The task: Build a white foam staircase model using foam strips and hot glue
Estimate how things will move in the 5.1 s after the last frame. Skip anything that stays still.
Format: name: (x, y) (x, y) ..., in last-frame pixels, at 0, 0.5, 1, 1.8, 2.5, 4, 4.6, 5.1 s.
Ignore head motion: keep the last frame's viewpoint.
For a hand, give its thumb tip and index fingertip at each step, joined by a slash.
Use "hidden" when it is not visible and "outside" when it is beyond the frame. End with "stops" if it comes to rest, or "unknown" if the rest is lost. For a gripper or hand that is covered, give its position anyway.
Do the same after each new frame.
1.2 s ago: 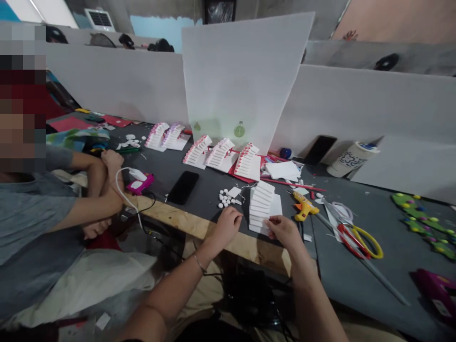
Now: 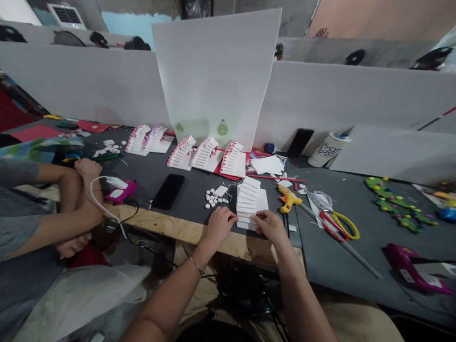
white foam staircase: (248, 202) (251, 201) (255, 199) (258, 182) (244, 161) (249, 163) stops
yellow hot glue gun: (289, 199) (289, 199) (289, 199) (289, 199) (303, 201) (262, 228) (258, 228) (257, 228)
left hand: (237, 219)/(236, 221) (236, 218)/(235, 220) (221, 212)/(222, 218) (245, 204)/(240, 206) (246, 182)/(242, 183) (250, 186)/(247, 186) stops
right hand: (248, 214)/(255, 216) (250, 217)/(258, 217) (254, 214)/(260, 215) (263, 203)/(266, 206) (299, 205)/(303, 209) (255, 229)/(256, 239) (253, 229)/(255, 241) (252, 228)/(254, 242)

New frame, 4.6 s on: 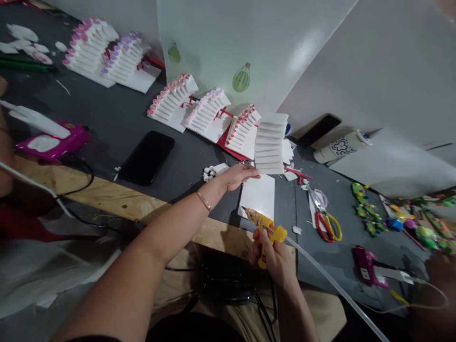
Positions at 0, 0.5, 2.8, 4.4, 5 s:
yellow hot glue gun: (266, 229) (265, 229) (271, 231) (273, 230) (313, 217)
right hand: (260, 230)/(254, 239) (260, 229)/(254, 240) (265, 229)/(259, 249) (266, 228)/(262, 246) (322, 215)/(296, 219)

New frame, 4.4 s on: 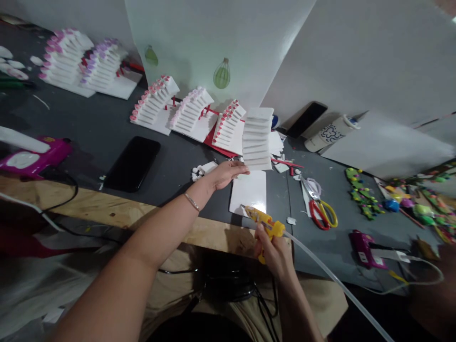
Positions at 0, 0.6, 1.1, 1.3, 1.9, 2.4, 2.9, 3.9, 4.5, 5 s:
white foam staircase: (256, 140) (256, 138) (259, 142) (266, 140) (266, 165) (249, 180) stops
yellow hot glue gun: (264, 224) (300, 207) (280, 196) stops
left hand: (249, 170)/(245, 169) (248, 169)/(243, 169) (250, 170)/(243, 171) (252, 172)/(244, 172) (243, 191)/(239, 195) (232, 200)/(229, 207) stops
right hand: (257, 223)/(256, 242) (312, 204)/(288, 211) (295, 195)/(291, 198) (284, 181)/(275, 180) (264, 195)/(257, 200) (255, 204)/(250, 209) (256, 205)/(252, 211) stops

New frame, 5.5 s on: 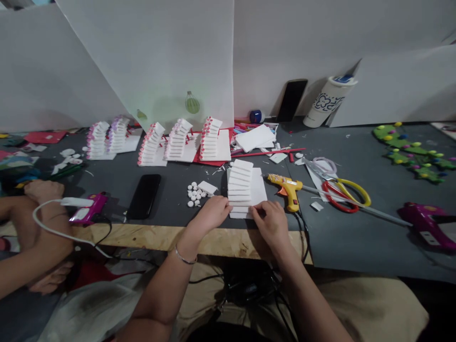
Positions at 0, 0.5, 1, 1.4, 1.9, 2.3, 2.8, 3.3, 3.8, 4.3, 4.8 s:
left hand: (231, 207)/(227, 214) (232, 208)/(227, 214) (231, 207)/(228, 214) (230, 208)/(228, 214) (225, 213)/(227, 215) (232, 215)/(232, 217) (232, 215)/(233, 212) (232, 215)/(233, 214) (235, 224)/(241, 214) (234, 223)/(242, 213) (231, 223)/(239, 215)
right hand: (253, 207)/(254, 214) (253, 207)/(254, 214) (252, 207)/(254, 214) (250, 207)/(253, 214) (249, 209)/(253, 215) (249, 210)/(254, 215) (249, 212)/(255, 216) (249, 211)/(255, 216) (250, 208)/(253, 215) (262, 202)/(259, 209) (268, 201)/(262, 203)

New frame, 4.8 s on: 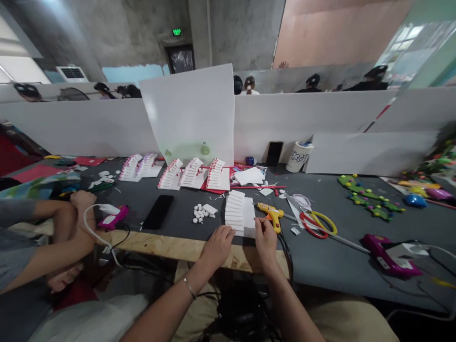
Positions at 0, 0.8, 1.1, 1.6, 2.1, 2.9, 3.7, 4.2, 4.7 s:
white foam staircase: (234, 211) (230, 216) (230, 216) (230, 216) (227, 217) (219, 227) (227, 225) stops
white foam base sheet: (247, 217) (247, 217) (247, 217) (247, 217) (239, 224) (228, 240) (233, 241) stops
long red strip: (259, 187) (259, 187) (252, 188) (267, 173) (255, 196) (257, 199) (264, 195) (299, 208) (363, 233)
left hand: (229, 239)/(235, 234) (224, 244)/(228, 243) (223, 246)/(230, 243) (219, 242)/(226, 239) (259, 264)/(254, 243) (212, 270)/(221, 258) (208, 263)/(222, 250) (219, 257)/(225, 250) (205, 213)/(210, 211)
right hand: (257, 221)/(254, 224) (265, 200)/(264, 204) (266, 189)/(264, 189) (280, 180)/(278, 181) (264, 217)/(270, 213) (267, 214)/(271, 214) (275, 207)/(274, 209) unknown

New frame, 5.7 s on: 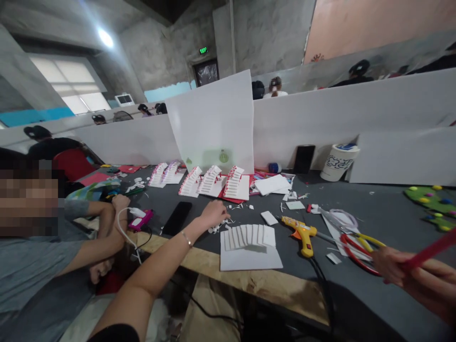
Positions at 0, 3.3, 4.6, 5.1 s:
long red strip: (430, 253) (420, 211) (425, 210) (343, 203)
left hand: (231, 215)/(228, 215) (231, 212)/(236, 213) (225, 214)/(227, 217) (256, 182)/(262, 179)
right hand: (400, 259)/(398, 280) (389, 244)/(384, 257) (398, 248)/(382, 249) (368, 240)/(353, 239)

